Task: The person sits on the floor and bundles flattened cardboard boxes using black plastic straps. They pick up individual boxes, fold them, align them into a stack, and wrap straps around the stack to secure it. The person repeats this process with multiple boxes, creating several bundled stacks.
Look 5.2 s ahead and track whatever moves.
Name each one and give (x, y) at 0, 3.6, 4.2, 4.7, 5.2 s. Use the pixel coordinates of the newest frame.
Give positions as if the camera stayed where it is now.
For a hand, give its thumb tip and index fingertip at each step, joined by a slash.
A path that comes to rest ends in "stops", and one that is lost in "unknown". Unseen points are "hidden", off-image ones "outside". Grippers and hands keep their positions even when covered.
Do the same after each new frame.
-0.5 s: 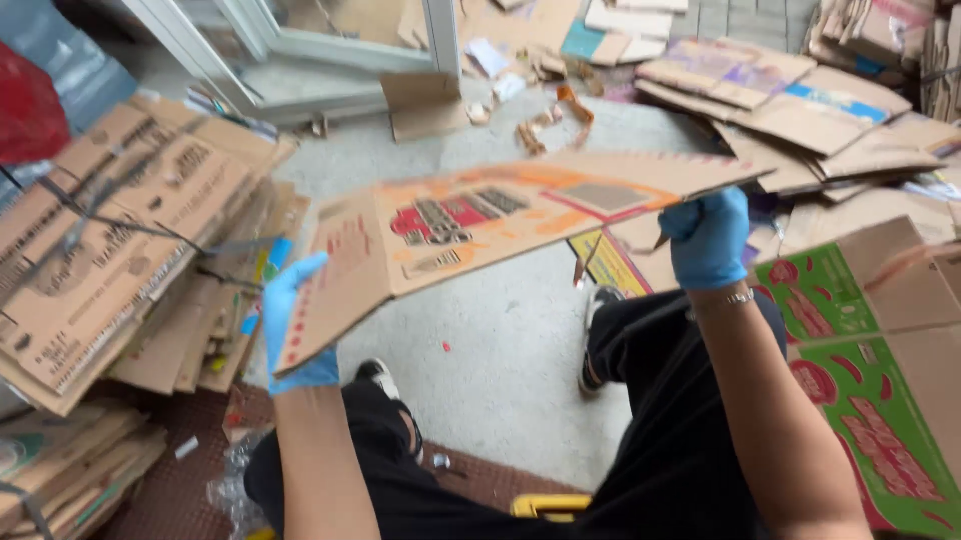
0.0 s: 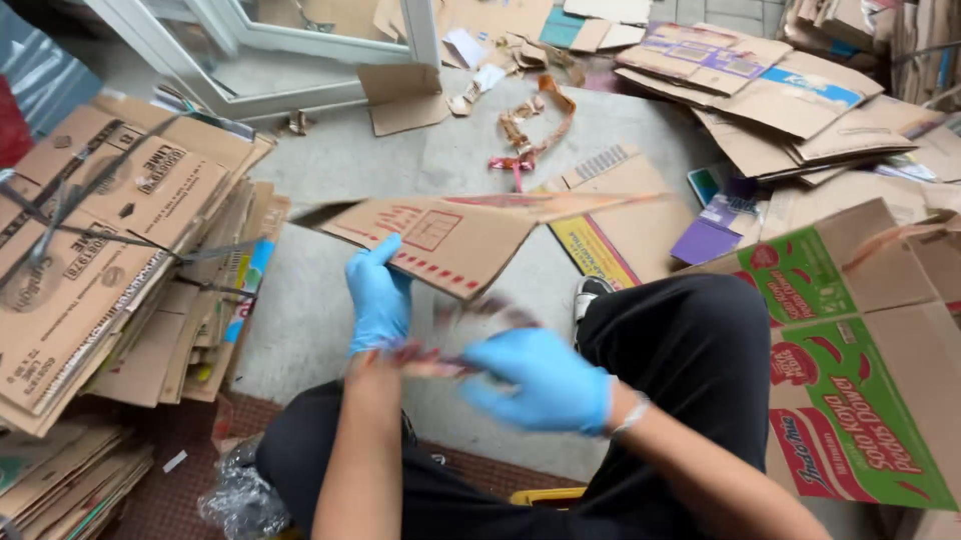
orange Sedaap flattened box: (466, 233) (537, 372) stops
green Indomie flattened box: (841, 360) (815, 358) outside (433, 113) (353, 208)
torn tape strip with red print and green scraps: (886, 240) (886, 240) hidden hidden (499, 50)
left hand: (403, 245)/(400, 229) (459, 404)/(460, 376) (542, 347)/(534, 290) (304, 207)/(314, 180) (253, 275)/(244, 255)
right hand: (476, 391)/(464, 378) (884, 468)/(899, 466) outside (667, 242)/(687, 196) (616, 166)/(633, 85)

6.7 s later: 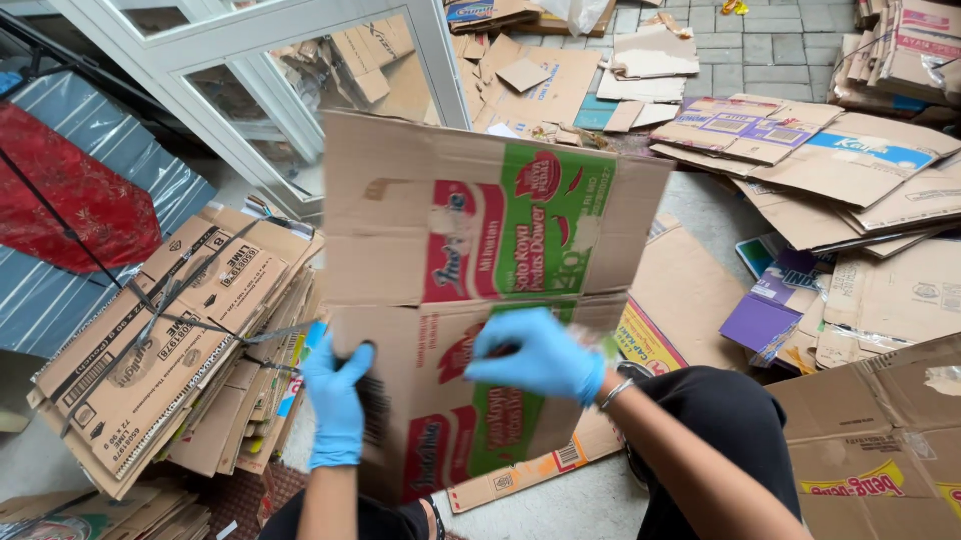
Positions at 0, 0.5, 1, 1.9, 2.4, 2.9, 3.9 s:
green Indomie flattened box: (480, 300) (461, 266) (488, 267) (506, 287) (495, 286) (484, 279) (469, 275)
torn tape strip with red print and green scraps: (546, 322) (498, 352) (504, 382) (491, 316) (471, 309) (468, 294) (456, 297)
left hand: (373, 346)/(359, 319) (433, 320)/(419, 309) (437, 327)/(420, 310) (482, 346)/(449, 298) (435, 319)/(427, 304) (421, 314)/(412, 302) (403, 327)/(396, 313)
right hand: (466, 373)/(478, 367) (495, 306)/(480, 302) (483, 325)/(485, 320) (475, 324)/(487, 307) (497, 305)/(502, 293) (525, 280)/(525, 280) (556, 264)/(539, 247)

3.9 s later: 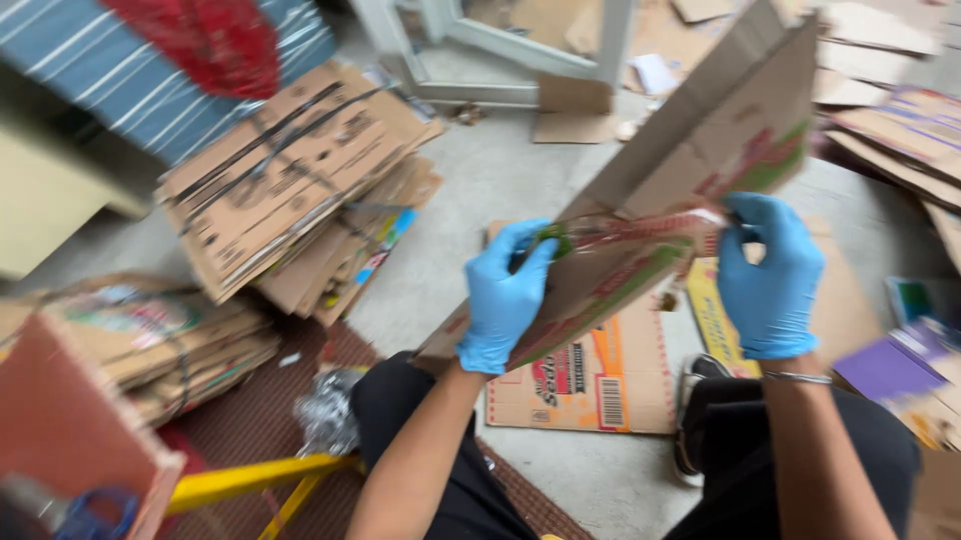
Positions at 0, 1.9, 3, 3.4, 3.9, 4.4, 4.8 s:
green Indomie flattened box: (646, 210) (547, 142) (548, 174) (578, 174) (644, 148) (593, 255) (620, 331)
torn tape strip with red print and green scraps: (638, 229) (702, 263) (512, 464) stops
left hand: (550, 242)/(547, 226) (439, 206)/(439, 200) (412, 221)/(416, 209) (405, 222)/(415, 213) (459, 245)/(448, 203) (481, 283)/(452, 252) (478, 310)/(465, 287)
right hand: (738, 230)/(730, 204) (705, 271)/(688, 271) (574, 454)/(563, 420) (720, 260)/(710, 254) (799, 251)/(799, 235) (719, 261)/(741, 273) (676, 310)/(701, 318)

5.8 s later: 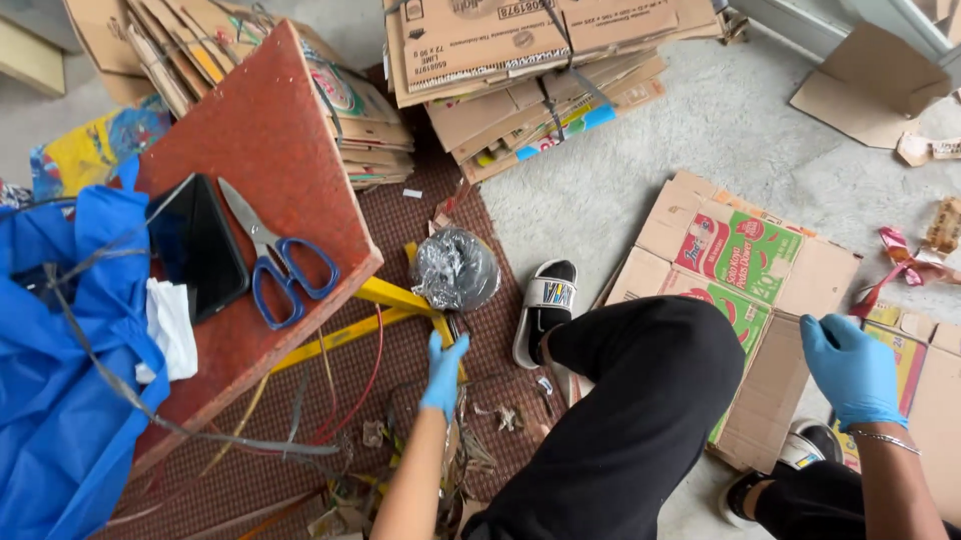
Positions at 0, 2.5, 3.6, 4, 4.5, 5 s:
orange Sedaap flattened box: (713, 195) (713, 195) (713, 195) (776, 216) (766, 212) (766, 212)
green Indomie flattened box: (736, 293) (736, 293) (736, 293) (755, 262) (700, 308) (700, 308)
black plastic strap: hidden (764, 372) (719, 250) (758, 234) (808, 386) (828, 363)
left hand: (464, 335)/(441, 328) (621, 233)/(610, 205) (672, 174)/(656, 183) (766, 136)/(766, 162) (587, 258)/(587, 262) (596, 218)/(591, 210)
right hand: (813, 322)/(833, 356) outside (873, 289)/(861, 301) (937, 258)/(922, 255) (860, 347)/(875, 371) outside

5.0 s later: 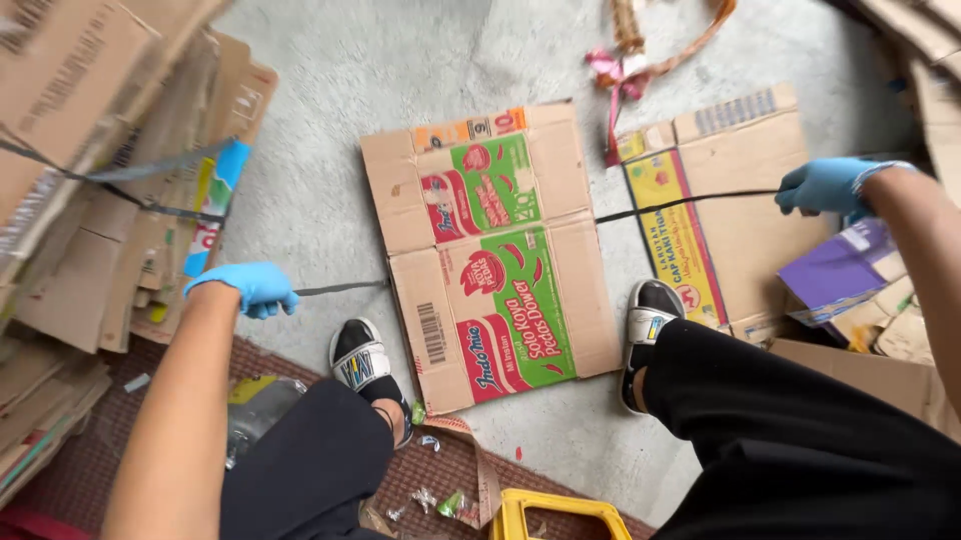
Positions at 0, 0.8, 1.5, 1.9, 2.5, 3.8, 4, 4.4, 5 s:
flattened box with yellow Cap Kaki Tiga stripe: (728, 210) (728, 210) (728, 210) (728, 210) (728, 210) (726, 214) (723, 217) (788, 183) outside
black plastic strap: (616, 216) (650, 247) (643, 234) (672, 226) stops
left hand: (293, 311)/(277, 311) (238, 350)/(250, 330) (59, 356)/(55, 362) (170, 333)/(177, 295) (415, 318)/(417, 271) (386, 388)/(380, 347) (389, 400)/(383, 359) (385, 385)/(379, 335) (610, 487)/(604, 375)
right hand: (784, 205)/(780, 222) outside/(960, 237) outside outside/(939, 405) outside (707, 326)/(703, 325) (684, 328)/(681, 328) (756, 286)/(752, 283) outside

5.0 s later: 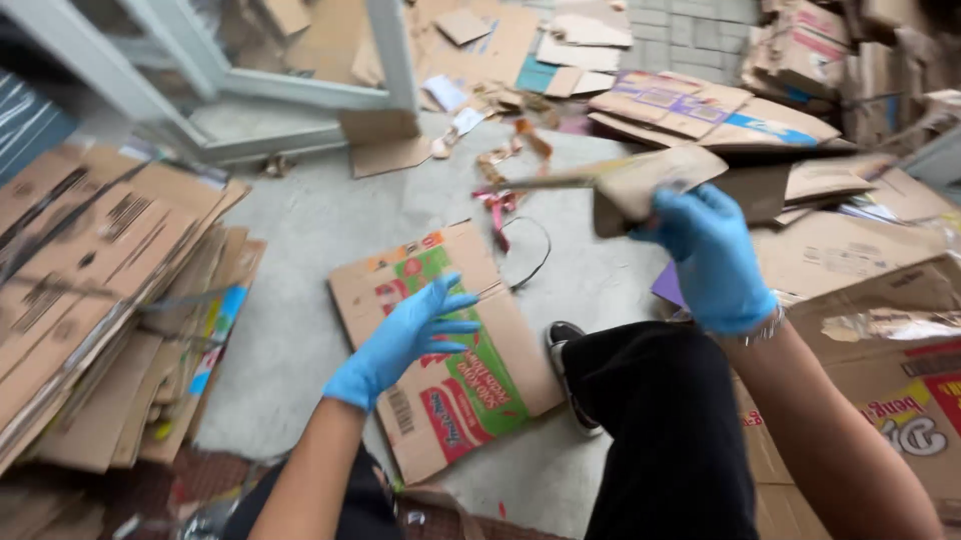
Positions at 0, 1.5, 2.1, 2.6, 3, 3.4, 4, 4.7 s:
flattened box with yellow Cap Kaki Tiga stripe: (653, 180) (418, 283) (452, 352) (451, 360) stops
left hand: (439, 279)/(458, 279) (271, 283)/(246, 255) (293, 287)/(266, 250) (406, 286)/(413, 276) (460, 303)/(457, 286) (428, 290)/(425, 309) (427, 291)/(426, 305) (431, 302)/(439, 298)
right hand: (648, 204)/(654, 213) (514, 284)/(527, 266) (518, 346)/(537, 328) (471, 287)/(461, 297) (474, 282)/(454, 280) (448, 308)/(429, 297) (470, 292)/(446, 295) (468, 293)/(446, 297)

